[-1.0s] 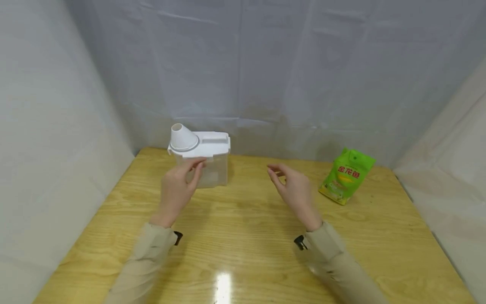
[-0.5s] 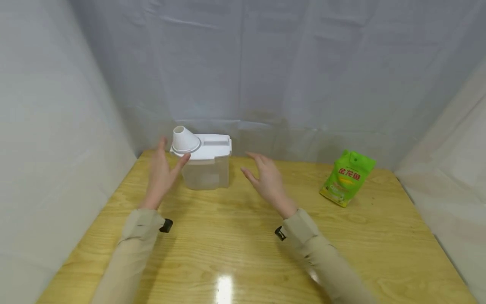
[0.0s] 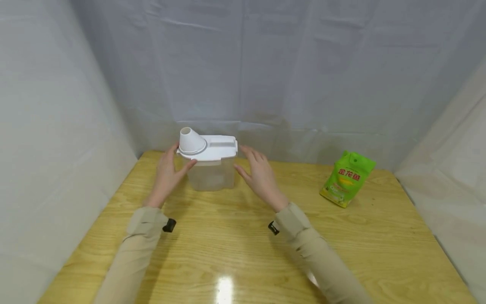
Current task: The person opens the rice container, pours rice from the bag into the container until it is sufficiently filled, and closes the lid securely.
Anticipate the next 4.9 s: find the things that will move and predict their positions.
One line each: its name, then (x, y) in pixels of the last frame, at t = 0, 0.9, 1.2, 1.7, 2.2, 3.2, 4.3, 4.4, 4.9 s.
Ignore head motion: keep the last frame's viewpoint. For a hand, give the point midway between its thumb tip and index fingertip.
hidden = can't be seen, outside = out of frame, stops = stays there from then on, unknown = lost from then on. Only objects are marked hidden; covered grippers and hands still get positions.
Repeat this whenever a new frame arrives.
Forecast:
translucent rice container with white lid: (209, 162) (217, 168) (220, 170) (227, 173) (235, 176) (249, 180) (258, 184) (259, 184) (264, 187)
left hand: (183, 152) (189, 157) (194, 158) (201, 161) (209, 164) (221, 167) (232, 171) (233, 171) (238, 173)
right hand: (232, 155) (226, 157) (230, 157) (238, 159) (247, 162) (260, 166) (259, 169) (261, 170) (266, 172)

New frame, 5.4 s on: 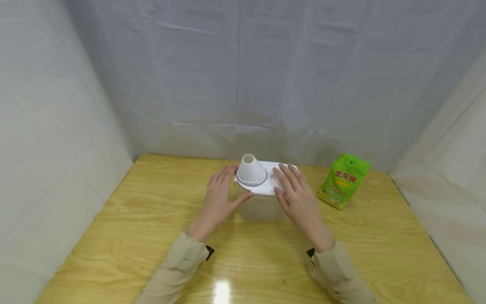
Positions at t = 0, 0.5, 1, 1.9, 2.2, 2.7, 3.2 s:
left hand: (239, 179) (241, 183) (241, 185) (242, 186) (241, 186) (241, 186) (228, 177)

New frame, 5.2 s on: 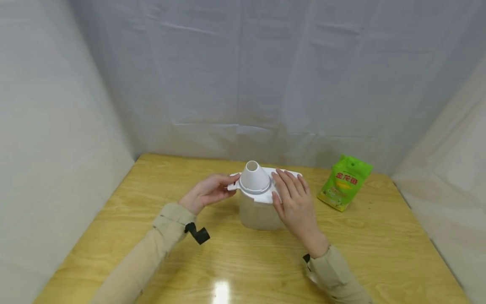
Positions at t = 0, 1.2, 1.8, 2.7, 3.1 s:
left hand: (232, 178) (242, 176) stops
right hand: (266, 182) (266, 182) (266, 182) (265, 182) (276, 178)

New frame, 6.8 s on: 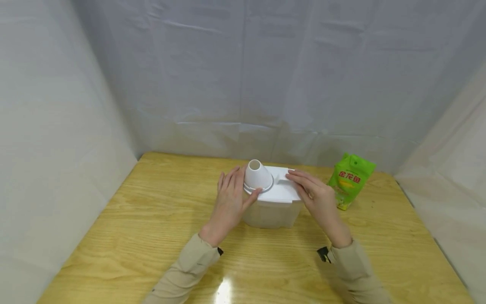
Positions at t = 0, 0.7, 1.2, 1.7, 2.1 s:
right hand: (284, 180) (277, 186) stops

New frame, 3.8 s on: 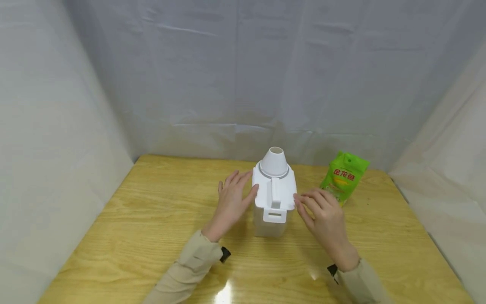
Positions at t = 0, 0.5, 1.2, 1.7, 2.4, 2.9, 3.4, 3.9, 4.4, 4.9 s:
right hand: (288, 198) (274, 191) (264, 192) stops

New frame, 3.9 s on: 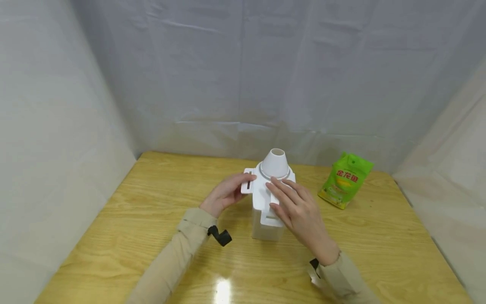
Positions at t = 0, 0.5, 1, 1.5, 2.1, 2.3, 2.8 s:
left hand: (248, 178) (244, 173) (249, 178) (254, 187) stops

